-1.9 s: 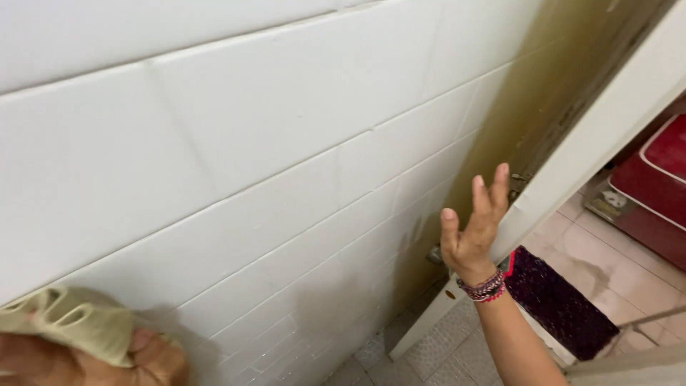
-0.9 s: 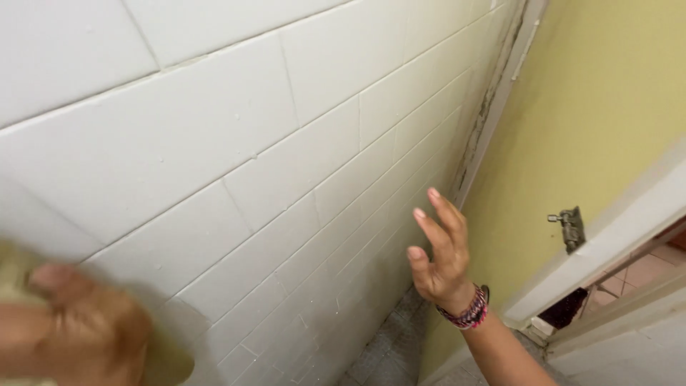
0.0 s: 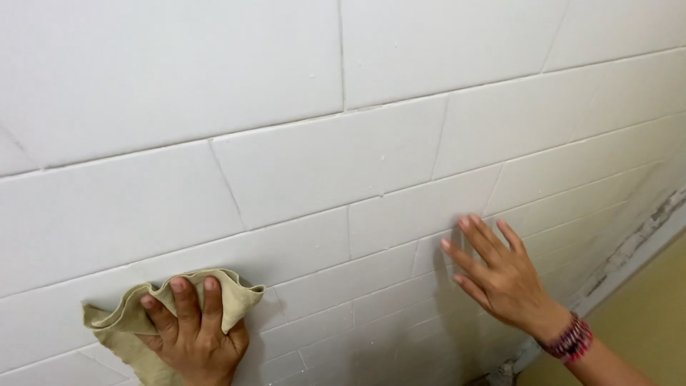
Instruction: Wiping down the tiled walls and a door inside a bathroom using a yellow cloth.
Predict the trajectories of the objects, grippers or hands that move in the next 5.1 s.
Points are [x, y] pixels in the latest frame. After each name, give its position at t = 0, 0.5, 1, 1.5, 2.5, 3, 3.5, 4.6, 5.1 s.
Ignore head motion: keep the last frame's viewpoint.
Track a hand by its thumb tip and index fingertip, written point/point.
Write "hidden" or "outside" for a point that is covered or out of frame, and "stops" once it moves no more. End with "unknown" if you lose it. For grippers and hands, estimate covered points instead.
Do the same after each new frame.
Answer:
yellow cloth: [166, 320] [154, 291] [337, 202] [212, 276] [308, 217] [389, 153] [368, 249] outside [265, 275]
left hand: [233, 303]/[210, 279] [242, 295]/[216, 254] [372, 186]/[371, 145] [226, 243]/[196, 212] [371, 191]/[371, 140] [451, 113]/[430, 52] [347, 143]/[306, 128] outside [278, 207]/[239, 175]
right hand: [454, 276]/[445, 241] [473, 196]/[476, 161] [453, 172]/[458, 135] [418, 175]/[455, 134] [431, 188]/[460, 141] [428, 225]/[429, 178] [543, 158]/[578, 112] [489, 183]/[520, 148] [488, 182]/[509, 143]

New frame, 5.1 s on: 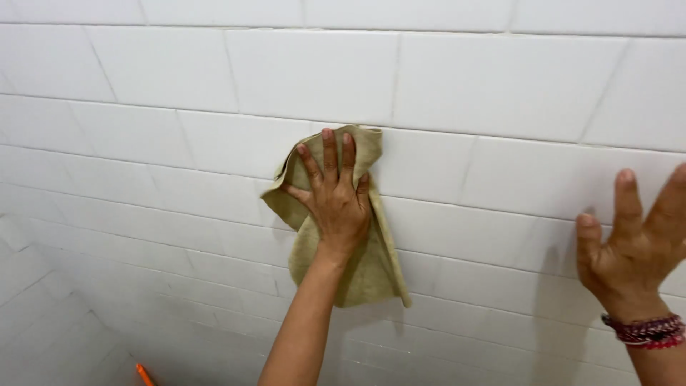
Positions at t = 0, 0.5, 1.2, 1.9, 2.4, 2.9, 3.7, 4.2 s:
yellow cloth: [338, 214] [295, 167] [258, 253] [277, 261] [368, 277] [382, 275] [451, 333] [612, 343]
left hand: [364, 170]/[343, 137] [314, 135]/[270, 115] [255, 219]/[227, 197] [287, 236]/[245, 220] [385, 258]/[377, 231] [412, 279]/[389, 243] [463, 313]/[425, 294] [643, 338]/[660, 307]
right hand: [592, 217]/[634, 178] [570, 202]/[624, 159] [574, 208]/[628, 164] [589, 209]/[654, 164] [582, 214]/[643, 168] [590, 215]/[654, 170] outside outside

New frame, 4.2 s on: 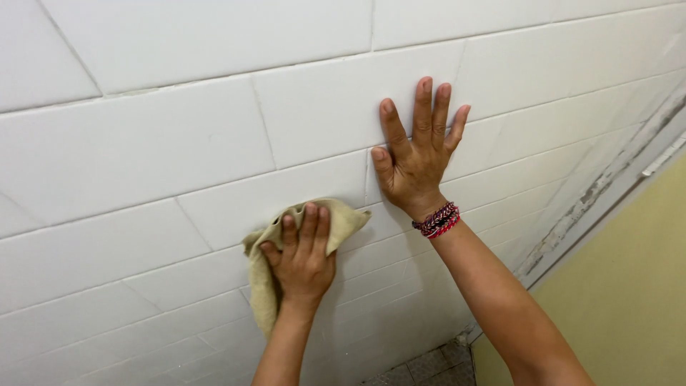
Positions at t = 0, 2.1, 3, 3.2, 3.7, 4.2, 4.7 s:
yellow cloth: [295, 249] [208, 290] outside outside outside outside outside
left hand: [323, 233]/[315, 207] [240, 258]/[215, 239] outside outside outside outside [54, 351]/outside
right hand: [375, 147]/[384, 100] [266, 246]/[258, 206] [208, 231]/[195, 193] [210, 236]/[198, 198] [207, 248]/[187, 217] [177, 262]/[160, 225] [173, 254]/[157, 215]

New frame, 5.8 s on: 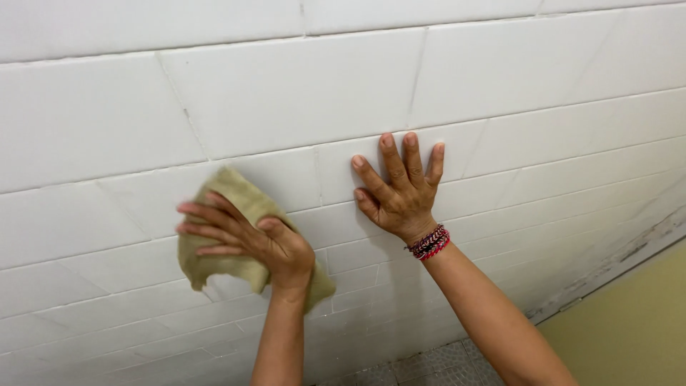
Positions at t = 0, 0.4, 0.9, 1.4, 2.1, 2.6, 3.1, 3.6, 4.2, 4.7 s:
yellow cloth: [244, 238] [265, 238] [282, 305] [179, 317] [116, 305] [166, 363] [90, 354] [20, 377] outside outside
left hand: [258, 224]/[208, 201] [298, 217]/[266, 196] [272, 285]/[234, 284] [180, 283]/[120, 280] [136, 258]/[70, 254] [141, 350]/[99, 353] [116, 313]/[61, 302] [19, 352]/outside outside [171, 383]/[149, 378]
right hand: [356, 186]/[355, 153] [356, 187]/[352, 157] [362, 188]/[363, 153] [373, 195]/[377, 162] [266, 241]/[253, 213] [271, 247]/[261, 218] [276, 253]/[269, 219] [289, 259]/[281, 229] [283, 262]/[274, 236] [281, 262]/[274, 234]

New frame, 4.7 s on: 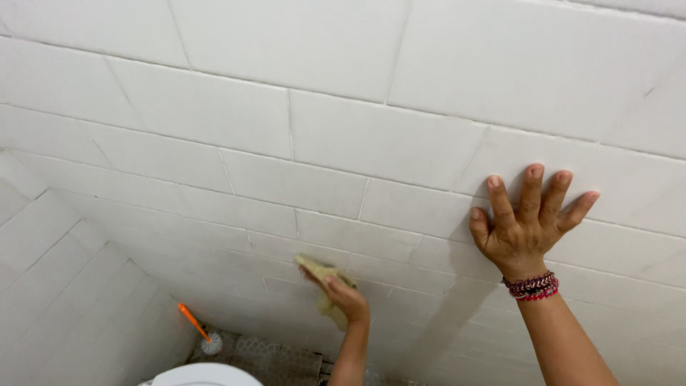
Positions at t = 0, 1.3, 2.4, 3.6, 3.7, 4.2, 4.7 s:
yellow cloth: [329, 287] [500, 272] [657, 241] outside [655, 256] outside outside
left hand: [325, 278]/[304, 270] [541, 259]/[511, 228] outside outside outside outside outside
right hand: [479, 204]/[493, 173] [573, 222]/[591, 191] outside outside outside outside outside

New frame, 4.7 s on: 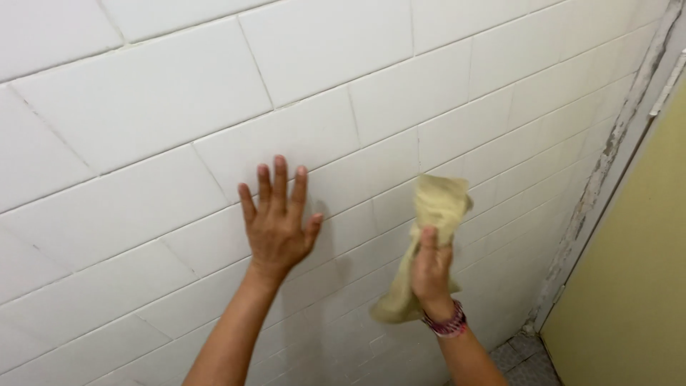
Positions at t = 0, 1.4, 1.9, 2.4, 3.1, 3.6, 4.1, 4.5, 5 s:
yellow cloth: [429, 241] [395, 251] [403, 167] [411, 149] [416, 164] [389, 251] [332, 215] [327, 310] [275, 330]
left hand: [324, 213]/[303, 171] [317, 214]/[291, 166] [314, 217]/[297, 168] [311, 212]/[297, 165] [302, 207]/[291, 166] [299, 214]/[289, 171] [288, 228]/[256, 171] [301, 244]/[274, 193] outside
right hand: [428, 228]/[425, 206] [392, 220]/[413, 199] [380, 148]/[394, 117] [386, 136]/[403, 105] [384, 150]/[399, 120] [364, 249]/[355, 232] [288, 218]/[285, 190] [313, 306]/[290, 295] [261, 322]/[242, 308]

